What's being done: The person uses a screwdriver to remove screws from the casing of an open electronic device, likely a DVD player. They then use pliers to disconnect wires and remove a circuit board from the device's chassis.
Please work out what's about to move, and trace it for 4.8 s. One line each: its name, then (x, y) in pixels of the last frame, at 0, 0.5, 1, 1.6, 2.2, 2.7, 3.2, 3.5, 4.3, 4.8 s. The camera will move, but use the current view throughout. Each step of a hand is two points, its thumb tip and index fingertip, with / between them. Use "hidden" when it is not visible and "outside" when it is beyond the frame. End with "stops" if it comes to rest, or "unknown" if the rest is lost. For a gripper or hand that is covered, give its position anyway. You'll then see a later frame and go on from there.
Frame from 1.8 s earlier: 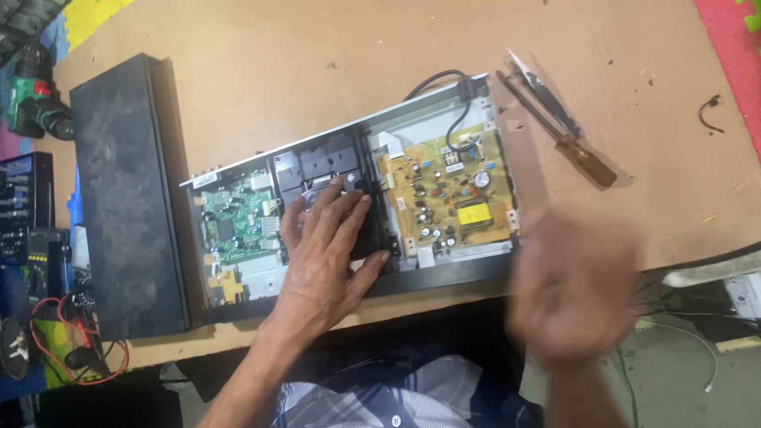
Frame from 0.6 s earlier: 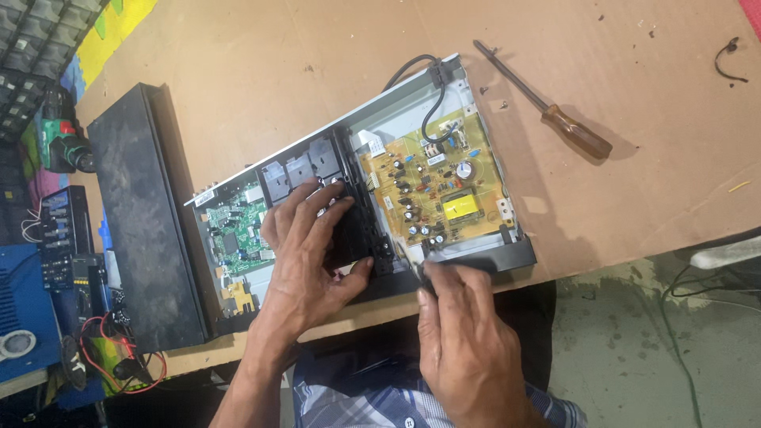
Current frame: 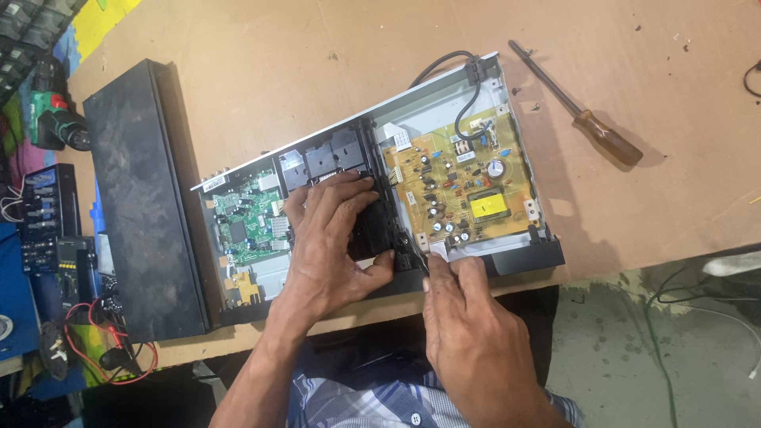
metal tweezers: (422, 259) (415, 258) (407, 264) (605, 86) (573, 98) stops
brown-handled screwdriver: (579, 113) (579, 113) (579, 113) (579, 113) (455, 214) (330, 316) (270, 291) (260, 293) (309, 290) hidden
left hand: (390, 252)/(375, 198) (387, 251)/(370, 198) (385, 252)/(366, 198) (312, 283)/(298, 264) (263, 302)/(256, 293) (261, 310)/(266, 300) (259, 311)/(261, 299) (253, 312)/(259, 300) (239, 313)/(239, 289) (225, 313)/(241, 295)
right hand: (425, 289)/(431, 254) (419, 281)/(427, 251) (405, 283)/(415, 256) (620, 109)/(623, 80) unknown

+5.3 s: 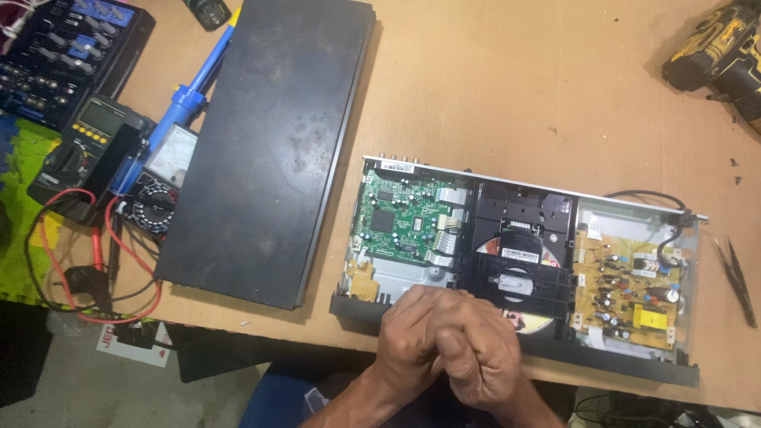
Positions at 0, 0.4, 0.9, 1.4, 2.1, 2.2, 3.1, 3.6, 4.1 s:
left hand: (464, 327)/(465, 312) (469, 333)/(454, 303) (459, 324)/(431, 333) (456, 327)/(441, 316) (447, 314)/(429, 334) (460, 320)/(432, 330) (445, 295)/(433, 318) (450, 312)/(456, 299) (459, 311)/(452, 299)
right hand: (444, 335)/(435, 348) (499, 347)/(496, 347) (467, 331)/(470, 349) (463, 340)/(479, 351) (470, 330)/(474, 337) (469, 332)/(475, 338) (489, 331)/(505, 360) (478, 336)/(485, 348) (478, 330)/(473, 348)

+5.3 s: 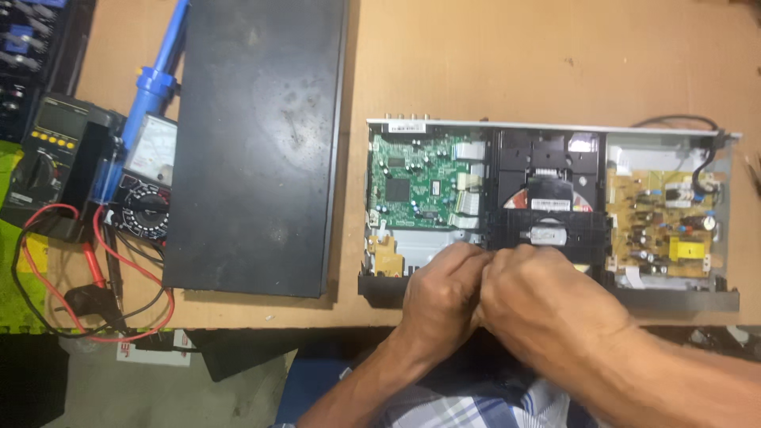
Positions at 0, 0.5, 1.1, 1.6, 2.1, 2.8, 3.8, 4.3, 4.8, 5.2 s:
brown-handled screwdriver: hidden hidden hidden (505, 262) (488, 263) (485, 257) (509, 271) (496, 269) (491, 265) (487, 262)
left hand: (498, 278)/(494, 265) (488, 273)/(485, 273) (496, 268)/(488, 268) (494, 265)/(484, 273) (465, 276)/(477, 249) (466, 269)/(461, 278) (469, 261)/(467, 271) (468, 261)/(465, 274) (469, 270)/(467, 274) (468, 269)/(466, 276)
right hand: (523, 284)/(526, 305) (517, 283)/(536, 304) (510, 292)/(534, 306) (554, 295)/(544, 299) (556, 287)/(536, 291) (549, 285)/(534, 286) (559, 291)/(532, 276) (543, 303)/(510, 277) (530, 301)/(506, 266) (539, 289)/(526, 288)

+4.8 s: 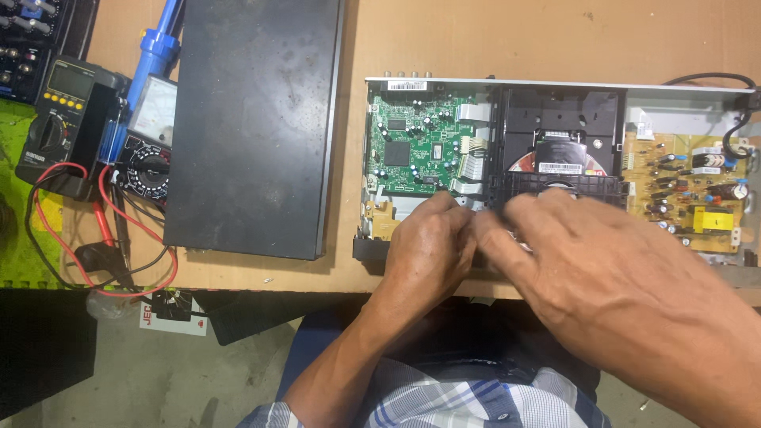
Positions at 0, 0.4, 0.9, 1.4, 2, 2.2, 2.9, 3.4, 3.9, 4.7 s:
brown-handled screwdriver: (485, 218) (482, 216) (497, 224) (500, 228) (527, 223) (510, 231) (534, 227) (503, 231) (497, 229) (579, 244)
left hand: (467, 231)/(466, 236) (467, 231)/(465, 238) (469, 226)/(463, 236) (463, 226)/(467, 235) (465, 229)/(470, 219) (464, 229)/(471, 220) (467, 228)/(466, 227) (462, 227)/(471, 220) (461, 227)/(475, 222) (465, 226)/(472, 215)
right hand: (524, 255)/(500, 218) (536, 244)/(523, 243) (547, 266)/(518, 233) (537, 275)/(527, 268) (524, 246)/(540, 217) (516, 262)/(534, 248) (538, 239)/(551, 214) (548, 255)/(561, 265) (540, 260)/(538, 271) (601, 268)/(595, 255)

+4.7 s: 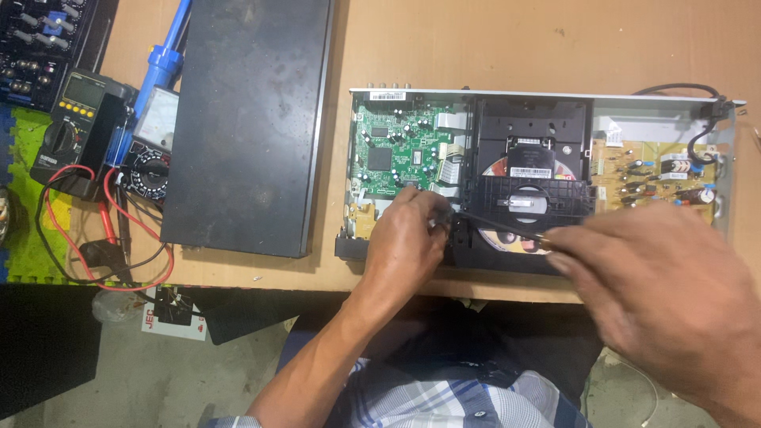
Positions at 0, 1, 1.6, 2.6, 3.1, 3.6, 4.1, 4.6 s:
brown-handled screwdriver: (537, 238) outside outside (696, 278) (617, 246) (622, 233) (636, 241) (629, 261)
left hand: (441, 225)/(447, 215) (723, 169)/(725, 194) (607, 224)/(598, 196) (541, 266)/(547, 243) (608, 234)/(626, 228) (594, 235)/(622, 222) (601, 235)/(622, 220) (594, 247)/(616, 229)
right hand: (556, 259)/(553, 249) outside outside (686, 290)/(712, 272) (683, 270)/(663, 273) (656, 262)/(647, 277) (651, 268)/(667, 283) (654, 285)/(655, 295)

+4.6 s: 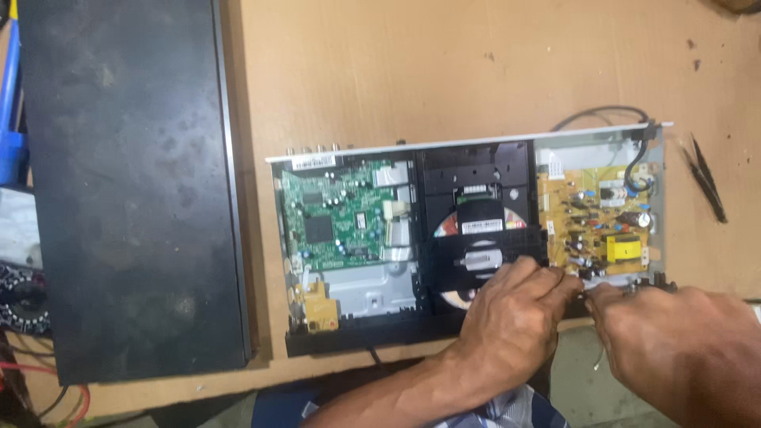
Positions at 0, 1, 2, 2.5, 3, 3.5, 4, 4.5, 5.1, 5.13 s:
brown-handled screwdriver: (585, 295) (570, 289) (607, 294) (629, 297) (577, 322) (559, 316) (550, 322) (550, 323) (717, 318) (725, 316)
black disc drive assembly: (482, 233) (482, 233) (482, 233) (482, 233) (482, 233) (481, 245) (484, 244) (493, 248) (502, 251) (502, 251)
left hand: (557, 302)/(576, 283) (515, 332)/(523, 312) (507, 333)/(534, 313) (476, 348)/(474, 314) (473, 346)/(476, 326) (447, 334)/(427, 304) (453, 344)/(430, 303) (467, 350)/(434, 308) (451, 341)/(437, 311) (451, 339)/(436, 309)
right hand: (612, 323)/(612, 326) (611, 314)/(650, 333) (613, 326)/(616, 339) (668, 327)/(643, 310) (559, 336)/(587, 309) (551, 332)/(558, 291) (532, 330)/(566, 297) (533, 330)/(566, 299) (718, 333)/(718, 311) (729, 330)/(731, 309)

